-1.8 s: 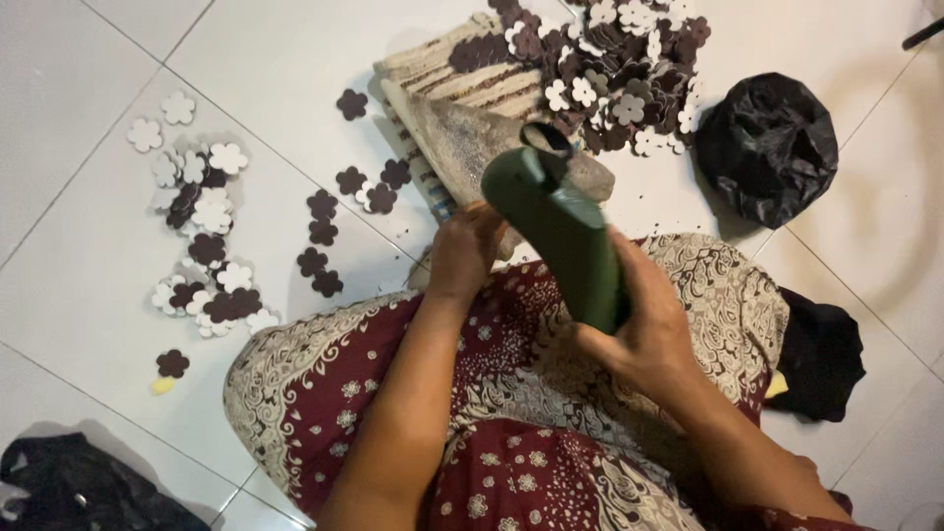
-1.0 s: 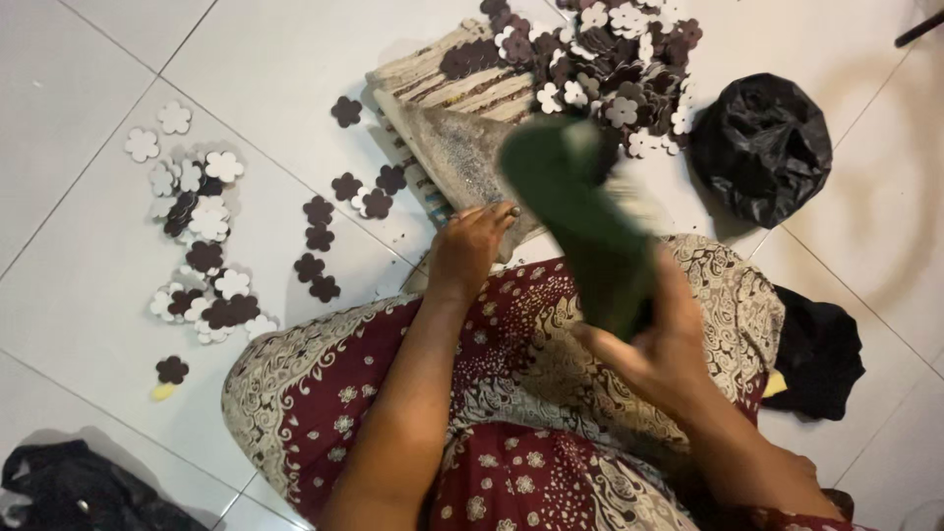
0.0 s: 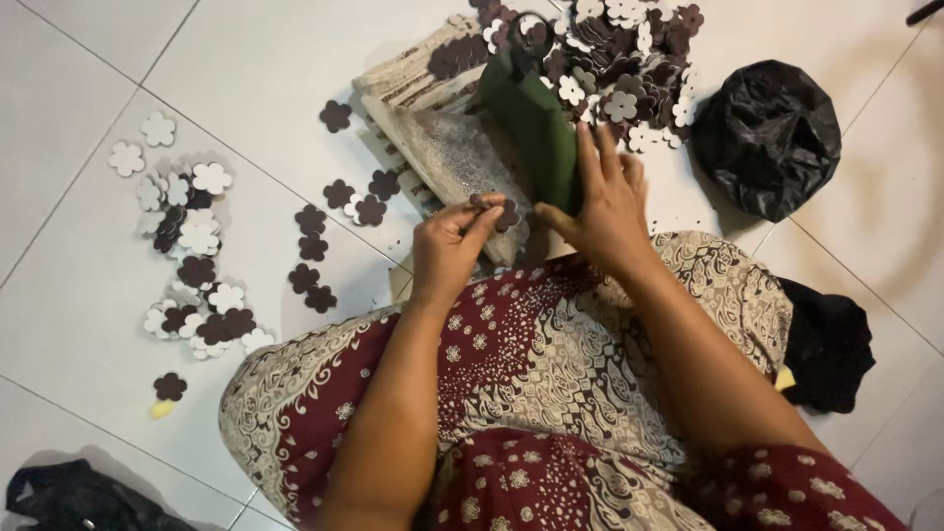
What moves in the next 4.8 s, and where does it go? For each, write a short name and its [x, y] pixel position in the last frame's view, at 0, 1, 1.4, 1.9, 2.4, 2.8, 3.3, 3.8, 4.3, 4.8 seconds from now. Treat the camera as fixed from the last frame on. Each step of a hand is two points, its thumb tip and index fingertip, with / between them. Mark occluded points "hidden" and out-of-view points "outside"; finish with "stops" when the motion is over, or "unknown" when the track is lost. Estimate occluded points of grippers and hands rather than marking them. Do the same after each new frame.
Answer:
metal nail punch: [479, 204] [441, 185] [450, 183] [509, 224] [287, 190] [356, 164] [460, 185] [468, 194] [482, 201] [512, 212]
brown flower cutout: [504, 215] [520, 214] [528, 206] hidden hidden hidden hidden hidden hidden hidden
brown flower cutout: [369, 211] [369, 211] [369, 211] [369, 211] [375, 207] [428, 237] [499, 215] [500, 218] [500, 218] hidden
left hand: [496, 212]/[499, 200] [463, 188]/[466, 179] [462, 183]/[464, 161] [516, 206]/[513, 182] [294, 186]/[281, 161] [370, 163]/[364, 140] [482, 195]/[484, 183] [489, 206]/[491, 190] [495, 211]/[498, 197] [509, 219]/[510, 205]
right hand: [542, 216]/[584, 126] [533, 225]/[538, 197] [549, 215]/[553, 181] [504, 205]/[496, 187] [384, 217]/[379, 188] [438, 240]/[436, 227] [525, 213]/[527, 184] [568, 231]/[600, 167] [566, 230]/[599, 164] [541, 225]/[599, 148]

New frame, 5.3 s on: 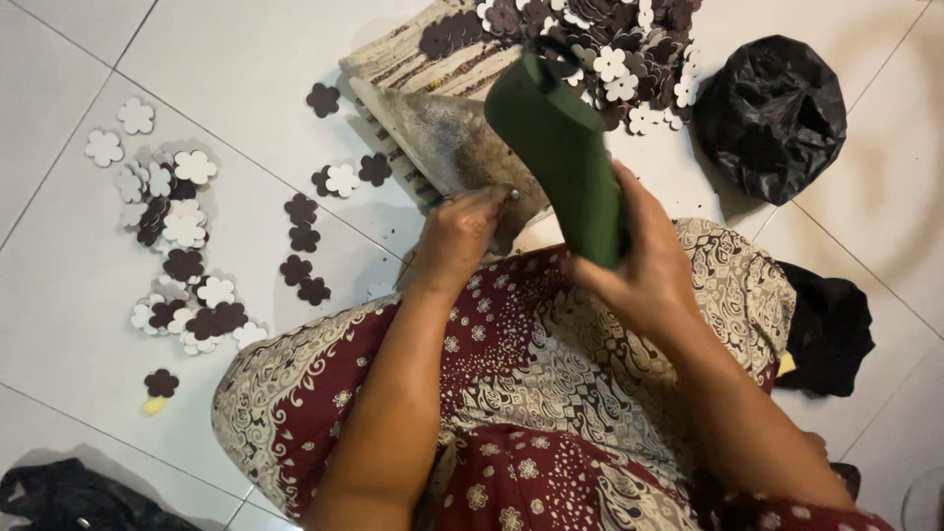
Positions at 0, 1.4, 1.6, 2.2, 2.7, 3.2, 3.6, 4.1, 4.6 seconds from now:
green shoe last: [563, 159] [553, 233] [559, 227] [546, 236] [822, 302] [561, 117] [543, 113] stops
metal nail punch: [513, 195] hidden hidden hidden [520, 196] [501, 190] [499, 193] [467, 175] [447, 164]
left hand: [501, 205]/[508, 188] [503, 214]/[503, 209] [507, 210]/[508, 200] [500, 215]/[502, 208] [518, 204]/[518, 191] [506, 201]/[509, 191] [516, 202]/[519, 188] [487, 183]/[488, 171] [452, 165]/[462, 146]
right hand: [575, 272]/[623, 165] [584, 335]/[611, 233] [577, 325]/[614, 217] [575, 331]/[606, 229] [608, 342]/[675, 248] [561, 224]/[610, 124] [540, 210]/[559, 156] [528, 208]/[544, 176] [552, 204]/[561, 173]

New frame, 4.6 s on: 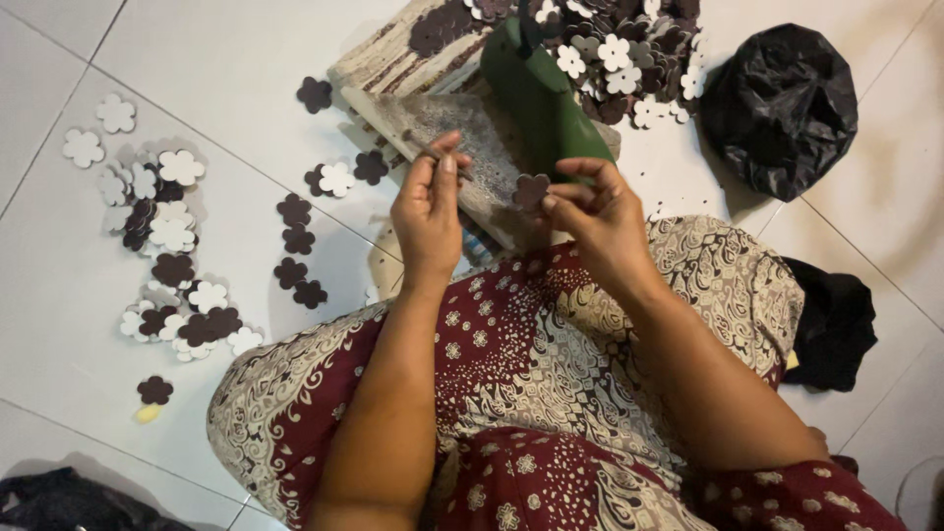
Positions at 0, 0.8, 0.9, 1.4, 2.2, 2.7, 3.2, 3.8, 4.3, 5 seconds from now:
green shoe last: [543, 106] [529, 137] [505, 162] [516, 151] [475, 212] [475, 212] [450, 187] [556, 100] [538, 111] [545, 110]
metal nail punch: [445, 161] [385, 148] [384, 157] [320, 158] [309, 174] [323, 177] [300, 195] [392, 199] [354, 224] [393, 229]
brown flower cutout: [370, 167] [370, 167] [370, 167] [370, 167] [370, 167] [370, 167] [370, 167] [383, 199] [391, 220] [431, 223]
triangular gray stone slab: [472, 142] [451, 169] [439, 182] [453, 202] stops
folded striped cloth mat: [417, 59] [427, 58] [423, 60] [433, 74] stops
pile of brown and white flower cutouts: [625, 53] [625, 53] [625, 53] [625, 53] [612, 30] [630, 38] [664, 94] stops
left hand: [450, 162]/[460, 142] [417, 162]/[404, 152] [412, 162]/[398, 151] [342, 160]/[336, 160] [350, 175]/[319, 174] [355, 183]/[322, 171] [325, 179]/[313, 179] [409, 203]/[398, 191] [376, 221]/[368, 213] [412, 226]/[405, 222]
right hand: [554, 202]/[564, 169] [517, 223]/[581, 147] [497, 242]/[563, 167] [511, 235]/[570, 161] [571, 11]/outside [551, 138]/[584, 68] [486, 274]/[512, 162] [564, 196]/[597, 127] [546, 210]/[597, 116] [551, 208]/[600, 112]

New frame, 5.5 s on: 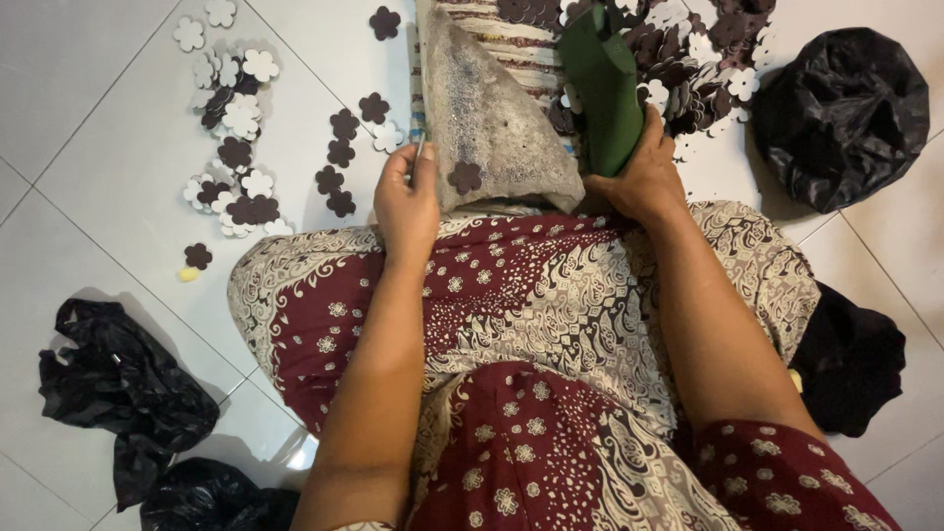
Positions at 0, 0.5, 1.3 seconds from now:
metal nail punch: [417, 158] [430, 155] [444, 156]
left hand: [434, 155]/[432, 152] [430, 149]/[433, 138] [448, 153]/[451, 146]

